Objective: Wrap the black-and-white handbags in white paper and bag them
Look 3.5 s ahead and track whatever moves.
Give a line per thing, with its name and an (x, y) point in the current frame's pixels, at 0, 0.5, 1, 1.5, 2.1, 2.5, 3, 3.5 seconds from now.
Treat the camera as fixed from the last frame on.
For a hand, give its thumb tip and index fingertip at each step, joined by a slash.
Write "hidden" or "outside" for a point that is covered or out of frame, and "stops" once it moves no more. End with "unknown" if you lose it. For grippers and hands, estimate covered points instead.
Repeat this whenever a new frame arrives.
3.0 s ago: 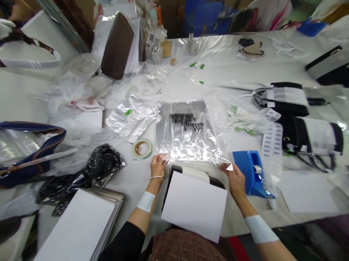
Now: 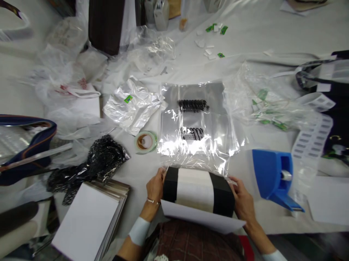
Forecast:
clear printed plastic bag: (196, 139) (196, 136) (196, 135) (196, 137) (199, 138) (201, 138) (200, 138) (200, 162)
black-and-white handbag: (196, 190) (197, 188) (196, 187) (196, 189) (199, 184) (200, 182) (200, 180) (199, 184)
left hand: (168, 176)/(166, 173) (165, 178)/(169, 168) (163, 170)/(164, 171) (162, 172)/(162, 176) (168, 191)/(162, 181) (171, 183)/(170, 169) (172, 176)/(169, 175) (166, 204)/(163, 192)
right hand: (228, 182)/(228, 179) (229, 182)/(228, 175) (230, 182)/(230, 177) (230, 184)/(231, 189) (229, 203)/(227, 193) (222, 196)/(223, 183) (225, 185)/(238, 188) (230, 217)/(228, 205)

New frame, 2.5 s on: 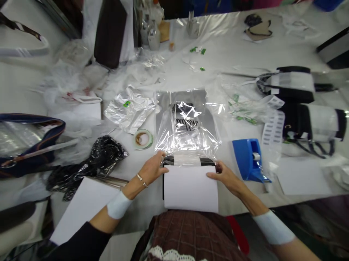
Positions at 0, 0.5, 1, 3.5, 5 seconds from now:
clear printed plastic bag: (189, 130) (188, 130) (190, 151) (185, 181) (221, 207)
black-and-white handbag: (189, 162) (189, 161) (189, 166) (185, 200) (218, 206)
white paper sheet: (190, 188) (191, 187) (190, 191) (187, 183) (215, 228)
left hand: (166, 170)/(165, 158) (167, 164)/(164, 163) (163, 191)/(160, 179) (161, 202)/(163, 195) (176, 161)/(178, 150)
right hand: (207, 173)/(209, 166) (210, 166)/(221, 169) (217, 195)/(215, 184) (213, 214)/(209, 215) (321, 220)/(307, 213)

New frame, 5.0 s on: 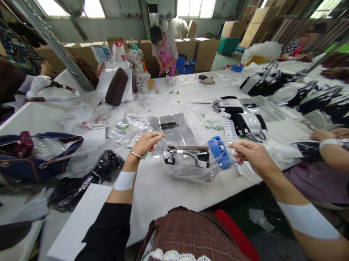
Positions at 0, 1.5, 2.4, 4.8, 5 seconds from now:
clear printed plastic bag: (191, 159) (208, 158) (209, 127) (215, 125) (215, 125)
black-and-white handbag: (189, 159) (205, 160) (208, 128) (214, 125) (214, 125)
white paper sheet: (190, 173) (203, 168) (211, 136) hidden hidden
black-and-white handbag: (248, 123) (248, 123) (248, 123) (270, 78) (253, 66)
left hand: (163, 137)/(165, 137) (173, 146)/(173, 147) (174, 99)/(173, 102) unknown

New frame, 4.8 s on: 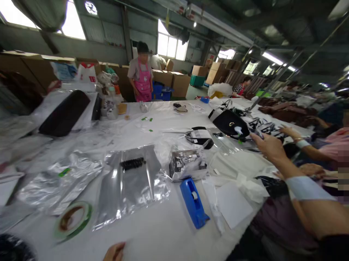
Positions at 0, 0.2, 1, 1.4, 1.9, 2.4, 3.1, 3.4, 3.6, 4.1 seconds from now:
black-and-white handbag: (230, 124) (213, 120) (113, 241) (114, 255) (108, 256) (117, 260) (126, 253) stops
small green tag: hidden hidden outside outside (185, 228) (219, 190) stops
right hand: (250, 135)/(254, 141) (245, 134)/(252, 141) outside outside (184, 239)/(185, 239) (224, 189)/(225, 190) (148, 207)/(143, 193) (148, 205)/(145, 194) (149, 203)/(146, 195) (145, 204)/(145, 191)

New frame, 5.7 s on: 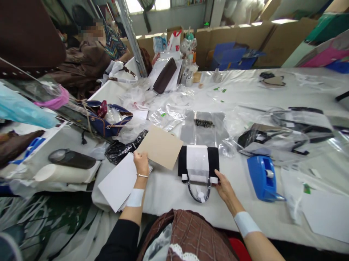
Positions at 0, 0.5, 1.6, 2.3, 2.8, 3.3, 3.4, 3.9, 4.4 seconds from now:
black-and-white handbag: (198, 163) (199, 161) (204, 175) (203, 177) (202, 176) (200, 176) (204, 180) (198, 164) (197, 166)
brown-backed white paper sheet: (160, 147) (169, 160) (194, 156) stops
white paper sheet: (120, 181) (120, 181) (120, 181) (120, 181) (122, 182) (155, 158) (183, 174) (200, 181) (201, 179)
left hand: (148, 152)/(144, 152) (160, 172)/(155, 171) (172, 189)/(172, 191) (140, 184)/(139, 175) (139, 186)/(141, 182) (158, 176)/(162, 173) (191, 189)/(194, 191) (215, 205)/(213, 205) (195, 172)/(192, 158)
right hand: (214, 170)/(214, 171) (211, 168)/(212, 170) (218, 185)/(216, 183) (217, 186)/(215, 184) (217, 186)/(214, 183) (217, 185)/(215, 185) (220, 182)/(221, 181) (205, 164)/(205, 157) (200, 163)/(201, 158)

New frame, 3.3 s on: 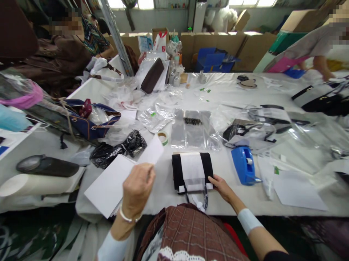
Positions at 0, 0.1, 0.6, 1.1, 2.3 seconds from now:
black-and-white handbag: (193, 171) (197, 174) (190, 160) stops
white paper sheet: (150, 154) (177, 168) (193, 175) (194, 173) (192, 178)
left hand: (154, 172)/(157, 169) (186, 181)/(188, 183) (208, 195)/(206, 195) (188, 167)/(184, 154) (167, 135)/(165, 130)
right hand: (208, 176)/(206, 176) (211, 173)/(211, 173) (196, 158)/(196, 152) (191, 158)/(192, 153) (196, 148)/(192, 144)

